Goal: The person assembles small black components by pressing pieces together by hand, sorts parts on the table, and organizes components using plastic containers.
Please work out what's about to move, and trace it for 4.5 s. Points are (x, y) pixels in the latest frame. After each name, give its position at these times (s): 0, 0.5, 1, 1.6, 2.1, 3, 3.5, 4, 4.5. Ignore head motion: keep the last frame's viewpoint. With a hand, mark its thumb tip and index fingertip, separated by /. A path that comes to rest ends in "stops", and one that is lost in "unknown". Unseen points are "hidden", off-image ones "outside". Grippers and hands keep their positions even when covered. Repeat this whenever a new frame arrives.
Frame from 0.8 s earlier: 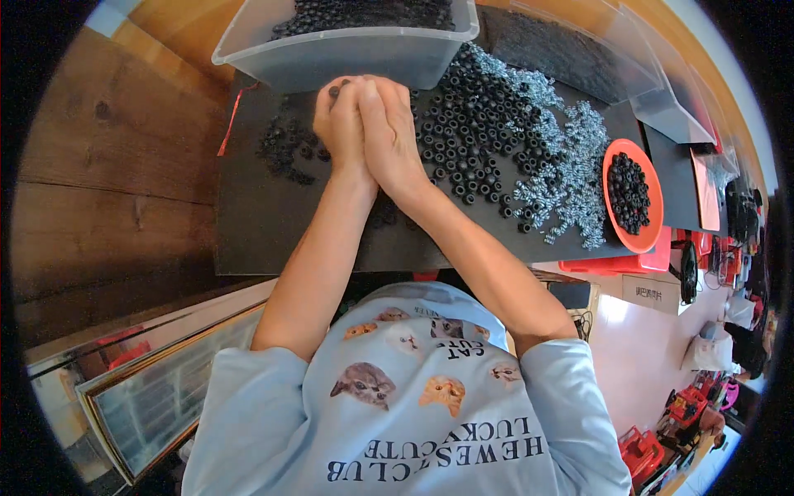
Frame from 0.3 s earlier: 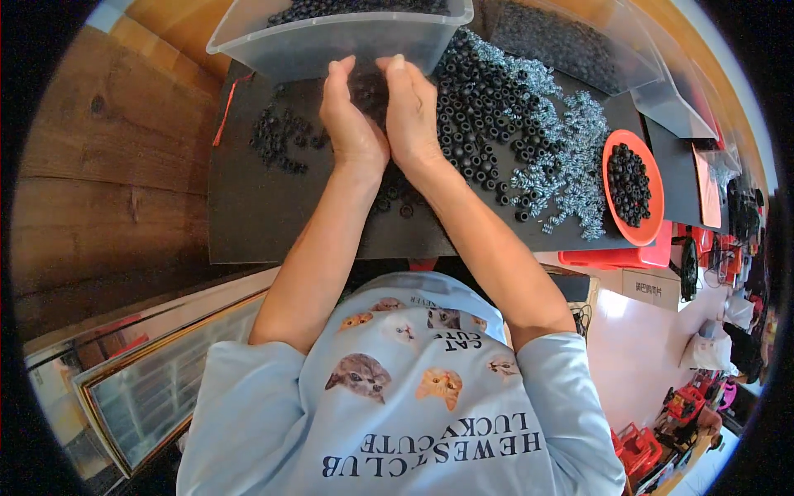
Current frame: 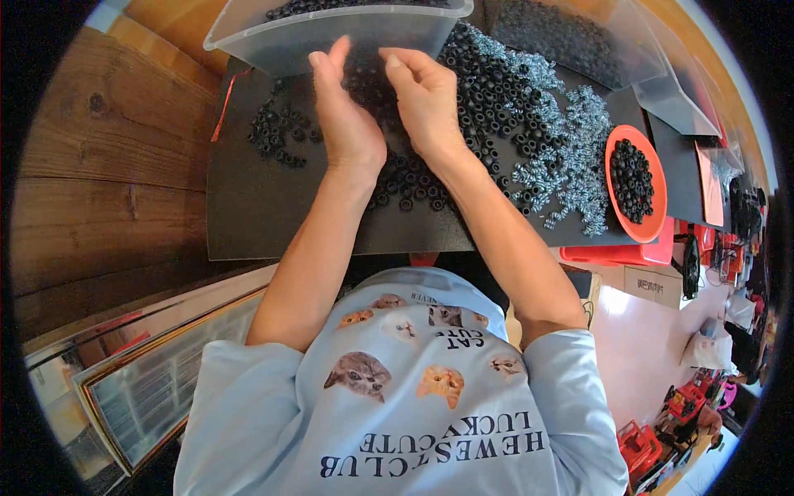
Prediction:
handful of black plastic rings: hidden hidden hidden (364, 14) (357, 13) (323, 44) (291, 78) (362, 83) (380, 94)
left hand: (308, 59)/(355, 37) (317, 61)/(359, 47) outside (364, 25)/outside (382, 3)/(385, 14) outside (299, 66)/(296, 56) (354, 57)/(362, 53) (360, 55)/(376, 50)
right hand: (389, 59)/(382, 54) (403, 73)/(397, 49) (435, 12)/outside (406, 25)/(424, 27) (404, 26)/(422, 28) outside (311, 59)/(306, 60) (382, 57)/(376, 57) (392, 60)/(383, 47)

